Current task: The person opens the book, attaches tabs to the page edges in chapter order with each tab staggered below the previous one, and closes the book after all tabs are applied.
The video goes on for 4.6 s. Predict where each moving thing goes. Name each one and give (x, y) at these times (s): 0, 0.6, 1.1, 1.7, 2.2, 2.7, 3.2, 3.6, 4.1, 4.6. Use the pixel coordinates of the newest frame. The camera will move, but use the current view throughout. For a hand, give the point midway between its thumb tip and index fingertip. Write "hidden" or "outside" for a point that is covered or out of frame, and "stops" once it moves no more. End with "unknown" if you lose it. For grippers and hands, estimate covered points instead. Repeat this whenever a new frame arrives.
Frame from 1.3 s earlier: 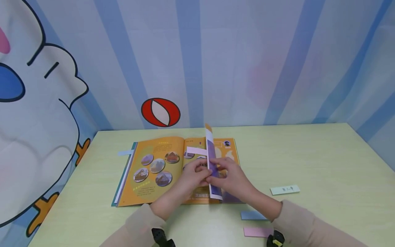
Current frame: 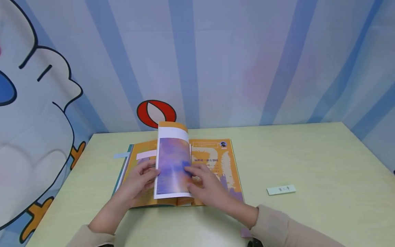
left hand: (162, 162) (141, 165) (128, 171) (125, 177) (134, 167) (184, 157) (187, 157) stops
right hand: (186, 172) (176, 184) (172, 196) (171, 209) (171, 213) (173, 214) unknown

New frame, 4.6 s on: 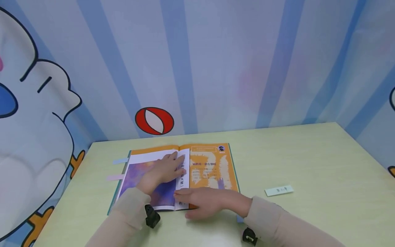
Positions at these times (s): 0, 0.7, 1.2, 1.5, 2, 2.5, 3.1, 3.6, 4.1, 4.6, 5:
left hand: (186, 160) (191, 164) (201, 168) (209, 169) (218, 172) (229, 175) (243, 178) (250, 178) (258, 181) (260, 184) (259, 187)
right hand: (181, 199) (204, 182) (219, 180) (225, 179) (235, 177) (245, 175) (256, 175) (267, 175) (273, 179) (273, 183) (274, 185)

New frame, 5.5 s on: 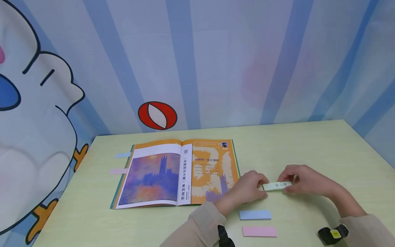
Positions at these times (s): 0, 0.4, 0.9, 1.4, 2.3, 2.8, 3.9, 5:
pale green sticky tab pad: (277, 186) (274, 182) (268, 178) (261, 180) (248, 193) (249, 192) (247, 187) (244, 183)
pale green tab with handwriting: (277, 186) (275, 181) (269, 178) (263, 180) (250, 192) (251, 191) (249, 186) (245, 183)
left hand: (262, 184) (259, 179) (255, 176) (250, 178) (240, 189) (240, 189) (238, 183) (236, 181)
right hand: (274, 181) (271, 177) (266, 175) (260, 177) (249, 189) (249, 187) (250, 180) (249, 181)

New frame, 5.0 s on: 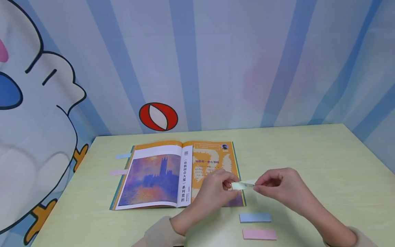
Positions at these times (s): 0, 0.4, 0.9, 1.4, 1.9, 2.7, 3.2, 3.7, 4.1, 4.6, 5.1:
pale green sticky tab pad: (246, 184) (248, 182) (248, 181) (248, 181) (248, 181) (248, 181) (249, 181) (249, 182) (248, 182) (261, 194) (262, 200)
pale green tab with handwriting: (246, 185) (244, 186) (243, 187) (243, 188) (243, 188) (242, 190) (244, 189) (245, 190) (248, 185) (255, 173) (258, 167)
left hand: (236, 183) (237, 182) (236, 181) (237, 180) (237, 180) (237, 180) (237, 180) (238, 180) (236, 181) (250, 190) (252, 195)
right hand: (250, 183) (248, 187) (246, 189) (247, 191) (246, 191) (247, 193) (249, 192) (250, 191) (255, 183) (262, 170) (264, 163)

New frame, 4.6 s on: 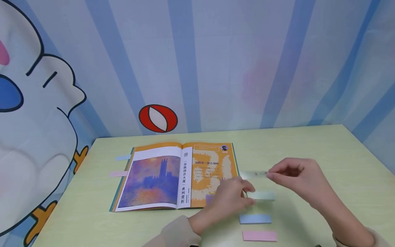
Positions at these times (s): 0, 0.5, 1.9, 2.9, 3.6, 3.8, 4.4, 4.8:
pale green tab with handwriting: (255, 174) (258, 169) (246, 176) stops
left hand: (250, 191) (252, 197) (227, 180) unknown
right hand: (262, 171) (264, 164) (248, 169) stops

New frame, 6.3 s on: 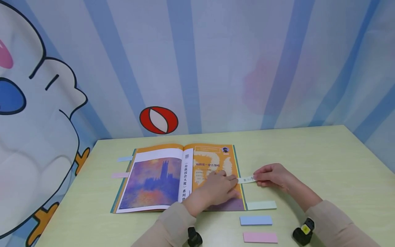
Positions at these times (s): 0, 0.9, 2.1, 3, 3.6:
left hand: (236, 182) (200, 167) (138, 175) (126, 179) (126, 179)
right hand: (248, 172) (249, 164) (205, 164) (182, 169) (178, 174)

